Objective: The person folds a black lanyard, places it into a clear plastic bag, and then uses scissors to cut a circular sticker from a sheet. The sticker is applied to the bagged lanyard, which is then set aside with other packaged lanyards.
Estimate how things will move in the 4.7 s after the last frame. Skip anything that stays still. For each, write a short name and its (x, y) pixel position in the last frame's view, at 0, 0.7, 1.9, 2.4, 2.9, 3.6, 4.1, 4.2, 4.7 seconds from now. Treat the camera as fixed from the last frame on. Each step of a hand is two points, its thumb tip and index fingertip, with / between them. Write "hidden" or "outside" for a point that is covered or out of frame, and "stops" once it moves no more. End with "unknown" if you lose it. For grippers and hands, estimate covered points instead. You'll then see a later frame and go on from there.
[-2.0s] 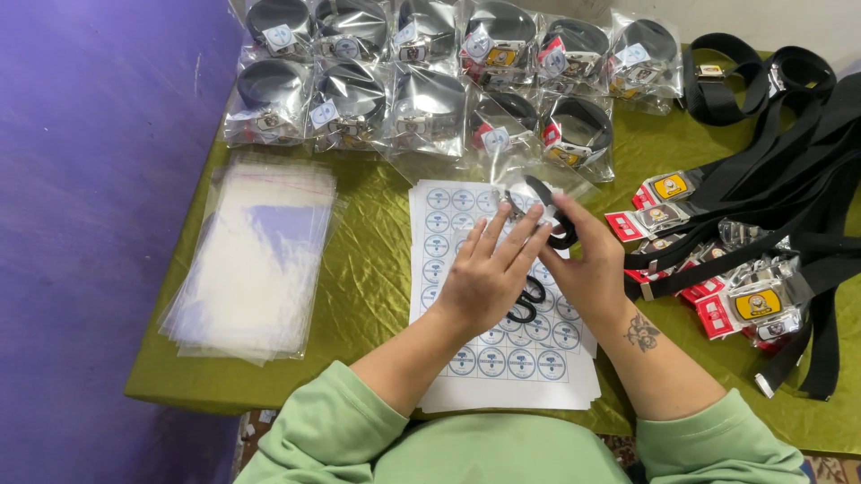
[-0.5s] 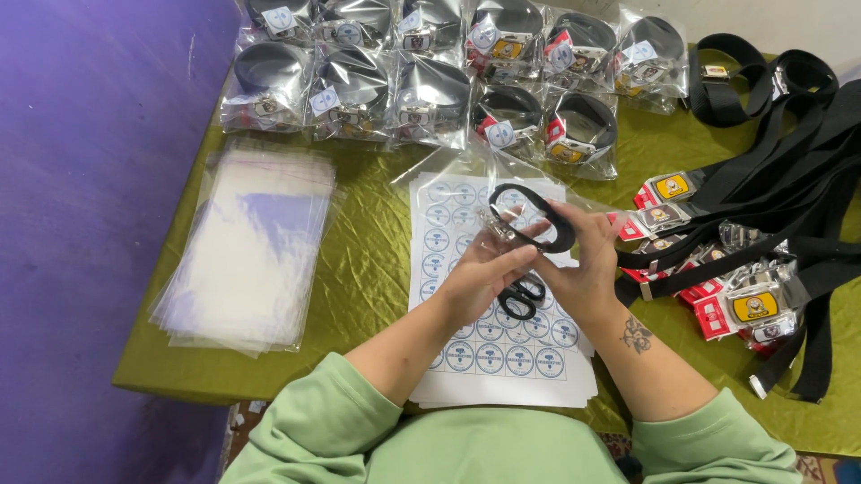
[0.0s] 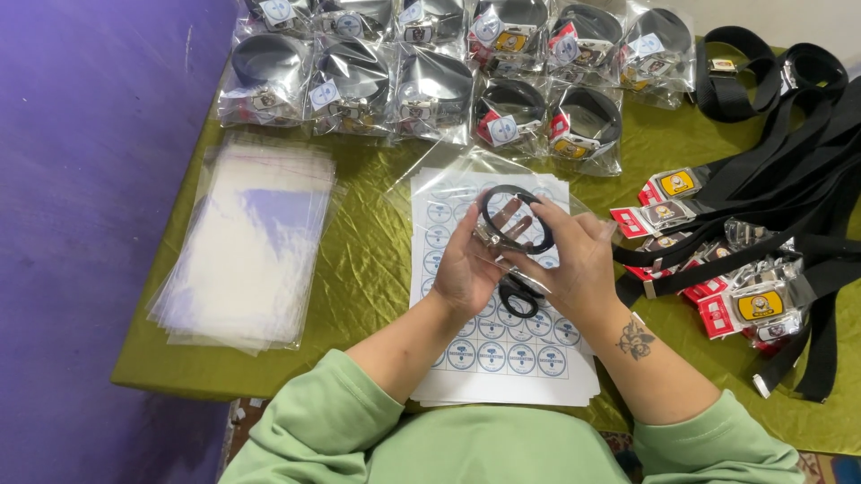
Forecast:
coiled black lanyard with metal buckle: (517, 221) (511, 212) (511, 213) (515, 209) (509, 220) (507, 211) (499, 210) stops
clear plastic bag: (491, 204) (523, 220) (547, 257) (547, 255) (544, 254) (539, 254) (533, 253) (533, 252) (528, 245)
left hand: (472, 205)/(491, 193) (468, 201)/(482, 175) (444, 196)/(486, 183) (458, 202)/(488, 183) (453, 199)/(486, 182) (472, 210)/(494, 195) (458, 206)/(474, 174) (458, 207)/(475, 174) (451, 205)/(466, 173)
right hand: (503, 255)/(535, 203) (518, 251)/(511, 233) (513, 255)/(513, 237) (515, 252)/(515, 237) (501, 265)/(507, 254) (506, 260)/(498, 225) (519, 258)/(503, 238) (505, 264)/(502, 238) (508, 258)/(502, 221)

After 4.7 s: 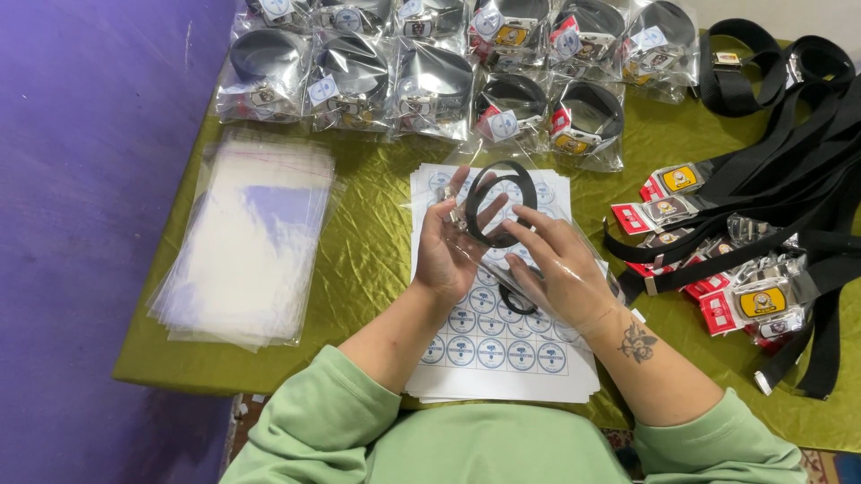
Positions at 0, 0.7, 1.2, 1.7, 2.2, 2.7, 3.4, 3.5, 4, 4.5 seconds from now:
coiled black lanyard with metal buckle: (498, 206) (509, 203) (512, 201) (506, 200) (504, 198) (514, 201) (527, 194) (525, 191) (490, 176) (452, 155)
clear plastic bag: (529, 242) (549, 243) (550, 243) (541, 240) (536, 235) (546, 241) (561, 245) (559, 241) (531, 206) (494, 162)
left hand: (452, 202)/(467, 169) (447, 199)/(495, 179) (450, 197)/(485, 179) (438, 193)/(473, 178) (440, 189)/(470, 175) (459, 200)/(489, 176) (514, 233)/(510, 188) (510, 228)/(506, 184) (457, 188)/(473, 163) (412, 168)/(436, 157)
right hand: (508, 255)/(502, 217) (512, 246)/(517, 232) (513, 248)/(518, 233) (517, 246)/(514, 218) (527, 243)/(512, 224) (513, 252)/(511, 226) (515, 254)/(517, 233) (516, 253)/(517, 226) (545, 228)/(532, 210) (586, 179)/(557, 171)

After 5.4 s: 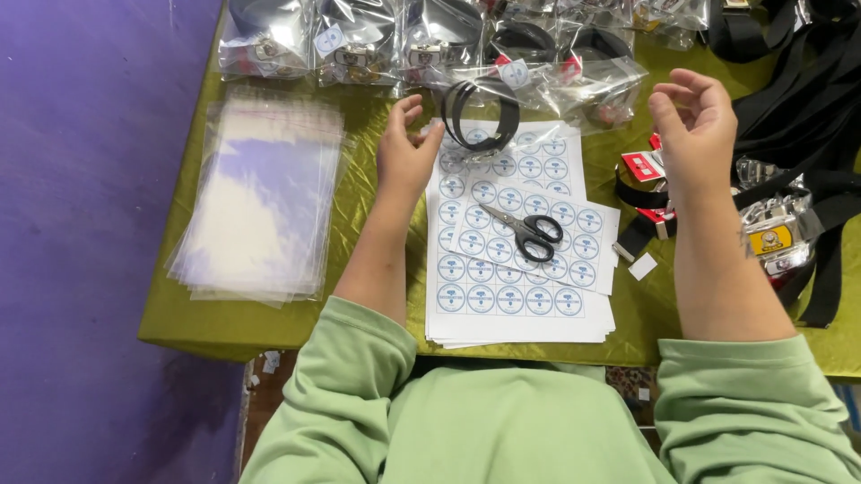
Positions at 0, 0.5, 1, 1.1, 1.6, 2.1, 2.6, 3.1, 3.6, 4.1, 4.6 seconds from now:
coiled black lanyard with metal buckle: (480, 118) (477, 120) (503, 145) (507, 153) (457, 127) stops
clear plastic bag: (535, 108) (527, 111) (543, 122) (539, 126) (511, 121) stops
black-handled scissors: (525, 231) (525, 231) (525, 231) (525, 231) (525, 231) (533, 219) (673, 140) (691, 140) (678, 140) (643, 125) (632, 119)
cut sheet of round blue stickers: (534, 239) (534, 239) (534, 239) (534, 239) (534, 239) (534, 239) (539, 226) (577, 222) (613, 86) (608, 16) (581, 14)
left hand: (439, 124)/(422, 100) (445, 122)/(430, 104) (461, 137)/(464, 136) (462, 141)/(463, 141) (430, 131)/(402, 101) (463, 186)/(468, 180) (525, 246)/(516, 167) (510, 203)/(503, 202) (441, 106)/(435, 114) (513, 153)/(505, 151) (511, 145)/(504, 162)
right hand: (657, 96)/(670, 78) (604, 134)/(624, 109) (611, 77)/(615, 67) (582, 70)/(588, 54) (617, 115)/(626, 98) (553, 235)/(551, 221) (651, 159)/(641, 149) (648, 156)/(644, 146) (608, 158)/(615, 155) (553, 162)/(572, 157) (554, 162)/(570, 158)

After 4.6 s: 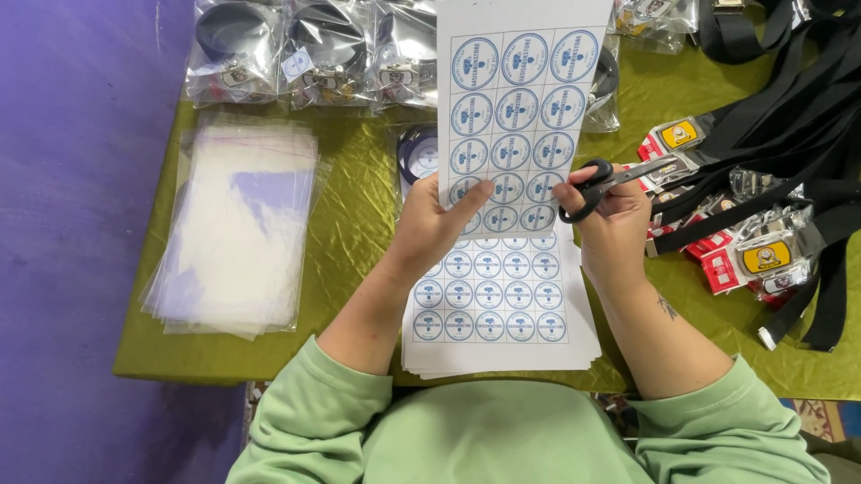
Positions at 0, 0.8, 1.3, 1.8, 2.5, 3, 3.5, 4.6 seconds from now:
black-handled scissors: (608, 183) (513, 251) (509, 223) (517, 218) (525, 211) (515, 221) (514, 229) (685, 149)
cut sheet of round blue stickers: (514, 121) hidden outside outside (552, 27) outside outside (541, 18)
left hand: (498, 179)/(493, 194) (450, 64)/(440, 106) (477, 89)/(468, 118) (482, 113)/(475, 123) (503, 128)/(503, 111) (478, 77)/(471, 114) (474, 99)/(475, 131) (491, 105)/(486, 155)
right hand: (550, 186)/(567, 180) (476, 272)/(488, 257) (495, 296)/(485, 247) (512, 288)/(487, 247) (511, 278)/(498, 239) (504, 283)/(491, 246) (495, 297)/(491, 245) (677, 174)/(641, 147)

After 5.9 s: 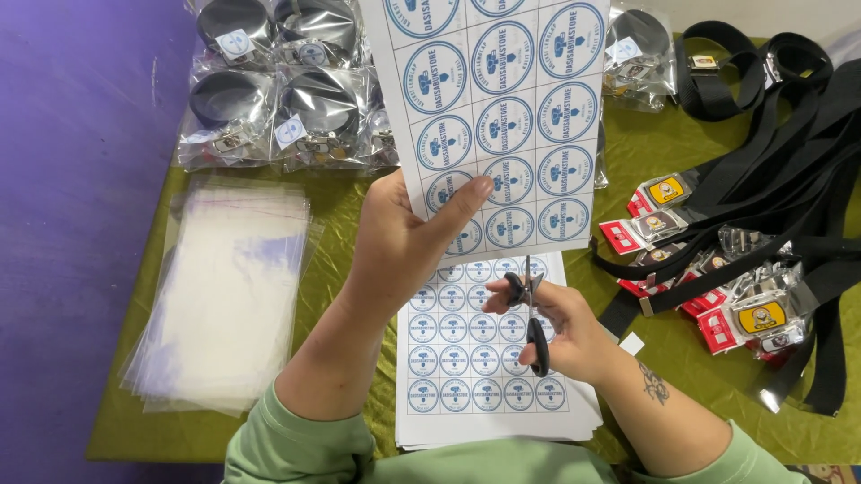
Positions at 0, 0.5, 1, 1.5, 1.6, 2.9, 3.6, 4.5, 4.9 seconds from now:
black-handled scissors: (529, 304) (544, 304) (546, 307) (550, 306) (551, 306) (542, 298) stops
cut sheet of round blue stickers: (500, 121) (518, 136) (529, 147) (534, 149) (538, 151) (531, 148) (534, 147) stops
left hand: (490, 177)/(485, 194) (498, 197)/(495, 206) (509, 203)/(505, 203) (513, 209)/(507, 201) (513, 212)/(507, 206) (511, 206)/(505, 202) (521, 215)/(505, 197) (521, 210)/(502, 191) (523, 220)/(504, 197)
right hand: (513, 368)/(492, 292) (537, 364)/(507, 303) (542, 361)/(509, 307) (548, 362)/(509, 308) (546, 361)/(510, 307) (524, 336)/(509, 316) (520, 324)/(515, 311) stops

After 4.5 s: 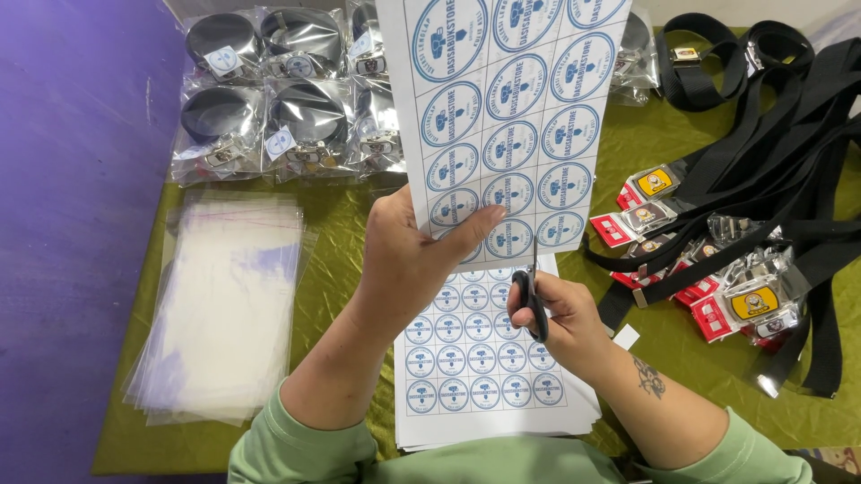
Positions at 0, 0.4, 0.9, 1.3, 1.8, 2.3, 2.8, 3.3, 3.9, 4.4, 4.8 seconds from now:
black-handled scissors: (533, 286) (533, 288) (534, 291) (538, 301) (539, 296) (545, 298) (551, 306) (549, 307) (550, 288) (545, 296) (543, 294)
cut sheet of round blue stickers: (507, 140) (514, 141) (518, 143) (527, 148) (525, 148) (535, 151) (551, 154) (547, 154) (554, 156) (528, 162) (530, 164)
left hand: (499, 206)/(482, 189) (502, 215)/(484, 194) (503, 221)/(487, 191) (509, 228)/(493, 197) (512, 230)/(495, 202) (522, 235)/(502, 199) (532, 245)/(509, 208) (535, 243)/(510, 214) (540, 254)/(523, 231) (513, 229)/(493, 206) (524, 236)/(497, 205)
right hand: (508, 315)/(508, 309) (511, 316)/(508, 307) (512, 314)/(507, 305) (515, 315)/(508, 303) (517, 312)/(510, 302) (516, 311)/(512, 304) (526, 313)/(521, 300) (526, 309)/(518, 289) (523, 308)/(518, 294) (518, 313)/(517, 304) (519, 313)/(520, 309)

